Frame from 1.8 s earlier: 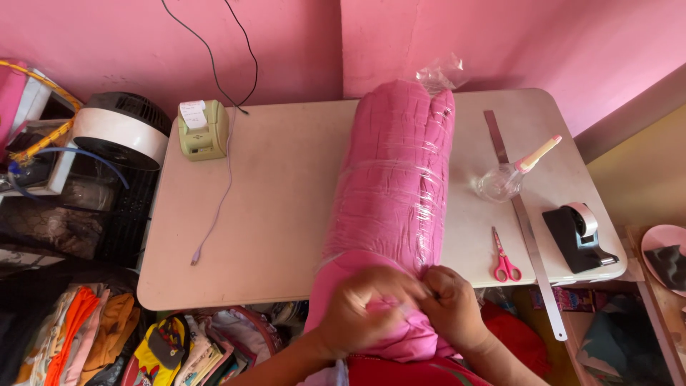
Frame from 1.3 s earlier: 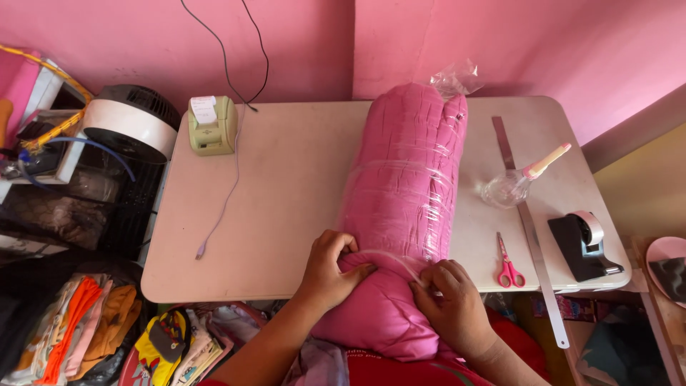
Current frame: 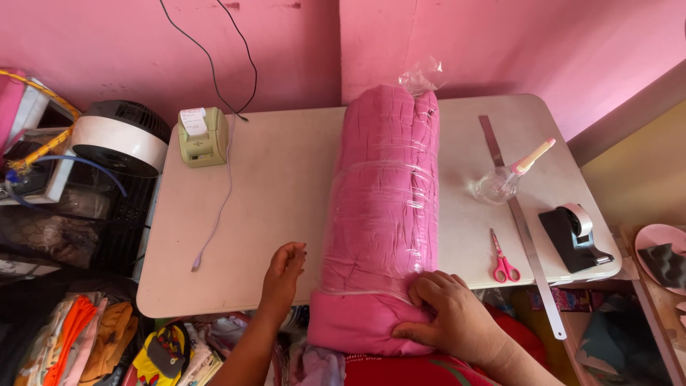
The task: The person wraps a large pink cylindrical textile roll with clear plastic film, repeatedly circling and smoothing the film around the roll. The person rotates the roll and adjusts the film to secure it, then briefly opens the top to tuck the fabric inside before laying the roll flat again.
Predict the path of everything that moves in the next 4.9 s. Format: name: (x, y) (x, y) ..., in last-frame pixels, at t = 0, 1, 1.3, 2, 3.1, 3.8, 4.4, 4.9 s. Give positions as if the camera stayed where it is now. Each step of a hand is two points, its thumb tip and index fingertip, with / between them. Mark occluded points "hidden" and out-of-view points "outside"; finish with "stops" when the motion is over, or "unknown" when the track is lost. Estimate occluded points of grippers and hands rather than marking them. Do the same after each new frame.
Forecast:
pink rolled quilt: (382, 214) (420, 207) (410, 205) (423, 215) (347, 220) (359, 216) (346, 219) (342, 220)
clear plastic bag: (385, 188) (426, 180) (419, 178) (429, 185) (342, 206) (356, 205) (343, 209) (340, 213)
left hand: (301, 252)/(305, 246) (376, 260)/(382, 243) (339, 224)/(338, 209) (355, 264)/(353, 255) (345, 346)/(322, 324) (346, 327)/(326, 324) (306, 216)/(274, 217) (314, 252)/(278, 246)
right hand: (397, 334)/(421, 304) (434, 306)/(429, 295) (438, 314)/(434, 299) (435, 286)/(436, 276) (396, 348)/(405, 315) (401, 344)/(423, 337) (420, 195)/(406, 203) (410, 216)/(391, 225)

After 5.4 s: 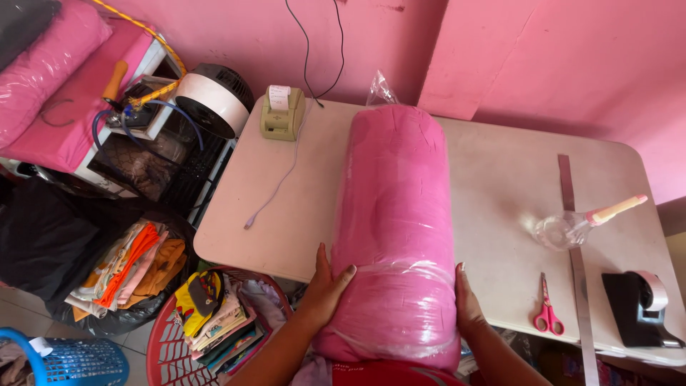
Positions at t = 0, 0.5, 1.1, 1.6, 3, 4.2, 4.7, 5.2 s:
pink rolled quilt: (394, 231) (392, 231) (371, 200) (369, 198) (369, 190) (389, 201) (384, 201) (351, 200)
clear plastic bag: (394, 225) (392, 225) (370, 192) (368, 191) (369, 188) (389, 201) (384, 201) (351, 200)
left hand: (352, 268)/(320, 243) (343, 290)/(317, 258) (306, 252)/(312, 246) (372, 307)/(388, 272) (361, 332)/(381, 321) (328, 301)/(325, 287) (318, 308)/(317, 306) (292, 301)/(292, 293)
right hand: (463, 265)/(436, 269) (460, 311)/(428, 311) (415, 285)/(435, 247) (402, 301)/(397, 289) (391, 328)/(389, 320) (417, 313)/(419, 312) (411, 316)/(412, 315) (438, 287)/(438, 276)

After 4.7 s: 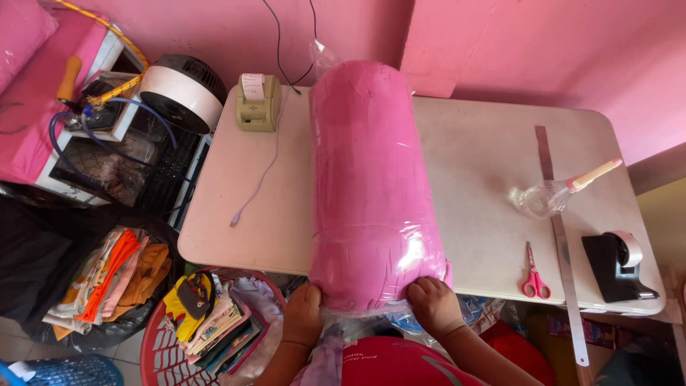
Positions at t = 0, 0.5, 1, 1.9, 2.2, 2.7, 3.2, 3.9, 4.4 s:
pink rolled quilt: (372, 184) (338, 187) (324, 184) (380, 179) (415, 148) (451, 144) (452, 141) (461, 149) (472, 158)
clear plastic bag: (372, 184) (338, 187) (324, 184) (348, 113) (385, 251) (429, 249) (415, 225) (435, 233) (443, 236)
left hand: (316, 300)/(316, 298) (288, 296)/(287, 288) (282, 312)/(283, 309) (240, 207)/(234, 203) (213, 45)/(217, 88) (482, 345)/(603, 181) (508, 150)/(499, 65) (513, 112)/(477, 91) (534, 119)/(508, 90)
right hand: (411, 297)/(412, 296) (436, 266)/(435, 255) (392, 256)/(390, 234) (463, 127)/(473, 127) (530, 51)/(541, 40) outside (651, 28)/(659, 34) (493, 201)/(496, 191) (509, 201)/(536, 184)

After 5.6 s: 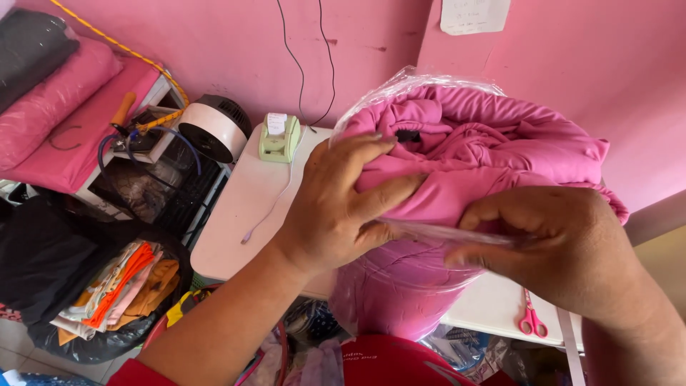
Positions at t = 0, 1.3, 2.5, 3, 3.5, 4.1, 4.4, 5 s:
pink rolled quilt: (456, 198) (405, 196) (385, 209) (413, 216) (416, 221) (430, 221) (433, 228) (455, 171)
clear plastic bag: (413, 263) (399, 252) (408, 279) (418, 258) (412, 269) (417, 258) (420, 267) (451, 243)
left hand: (410, 236)/(417, 181) (495, 201)/(474, 114) (470, 209)/(455, 206) (455, 173)/(440, 176) (304, 142)/(308, 144) (319, 92)/(320, 82) (308, 107)/(309, 101) (313, 120)/(339, 99)
right hand: (465, 251)/(468, 228) (485, 234)/(501, 206) (505, 243)/(498, 225) (534, 199)/(523, 196) (544, 151)/(566, 116) (547, 130)/(552, 120) (497, 131)/(500, 131) (560, 28)/(536, 16)

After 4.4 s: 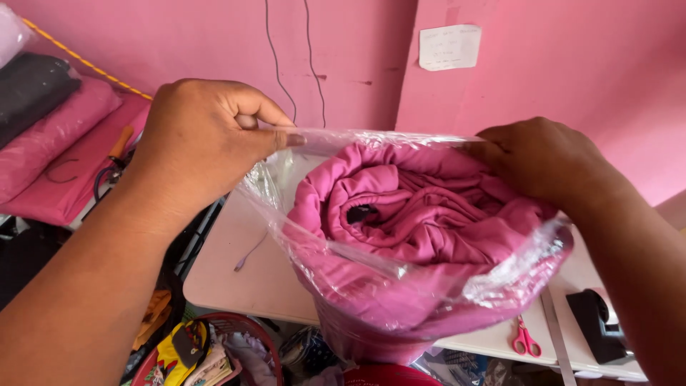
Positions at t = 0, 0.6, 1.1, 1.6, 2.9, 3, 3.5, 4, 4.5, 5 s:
pink rolled quilt: (413, 241) (435, 185) (404, 222) (387, 259) (390, 268) (390, 270) (389, 271) (382, 270) (380, 264) (392, 262)
clear plastic bag: (402, 281) (428, 257) (404, 222) (387, 261) (390, 268) (390, 270) (389, 272) (382, 271) (379, 272) (391, 268)
left hand: (285, 131)/(286, 124) (290, 144)/(316, 121) (333, 250)/(332, 210) (296, 350)/(319, 332) (331, 278)/(330, 281) (330, 279)/(328, 284) (317, 306)/(338, 303) outside/(331, 380) (287, 336)/(332, 342) (319, 313)/(313, 280)
right hand: (470, 146)/(474, 145) (516, 53)/(495, 42) (472, 246)/(465, 230) outside (451, 284)/(431, 289) (451, 289)/(431, 296) (454, 320)/(429, 324) (454, 368)/(429, 368) outside/(444, 335) (481, 337)/(496, 285)

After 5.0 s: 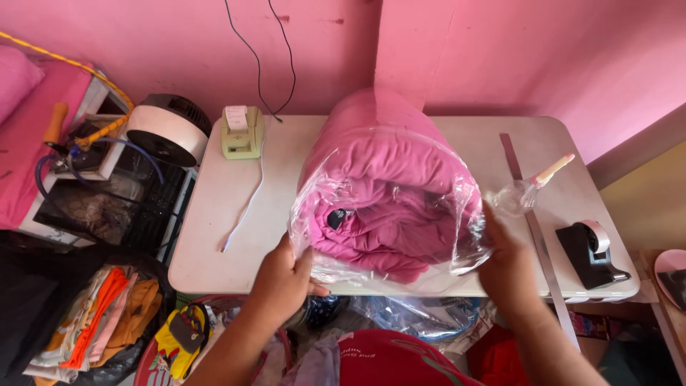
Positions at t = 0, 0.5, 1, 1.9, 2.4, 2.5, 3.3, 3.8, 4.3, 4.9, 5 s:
pink rolled quilt: (384, 191) (389, 188) (387, 214) (380, 174) (380, 178) (379, 180) stops
clear plastic bag: (384, 195) (392, 199) (387, 225) (381, 199) (381, 209) (379, 210) (386, 201) (386, 213) stops
clear round tool with cream and pink handle: (532, 186) (532, 186) (532, 186) (532, 186) (532, 186) (532, 186) (528, 218) (420, 367) (397, 303) (414, 324) (421, 326)
left hand: (318, 249)/(306, 221) (279, 275)/(295, 228) (337, 333)/(331, 325) (325, 304)/(326, 290) (311, 344)/(312, 327) (309, 346)/(309, 329) (343, 312)/(344, 302) (338, 315)/(345, 296) (334, 337)/(342, 310) (342, 340)/(331, 298) (327, 329)/(321, 295)
right hand: (476, 247)/(488, 195) (530, 245)/(524, 221) (470, 316)/(465, 310) (446, 287)/(444, 267) (478, 318)/(468, 305) (481, 309)/(473, 303) (532, 208)/(556, 188) outside/(410, 365) (390, 303)/(391, 300) (410, 333)/(413, 335) (421, 348)/(420, 341)

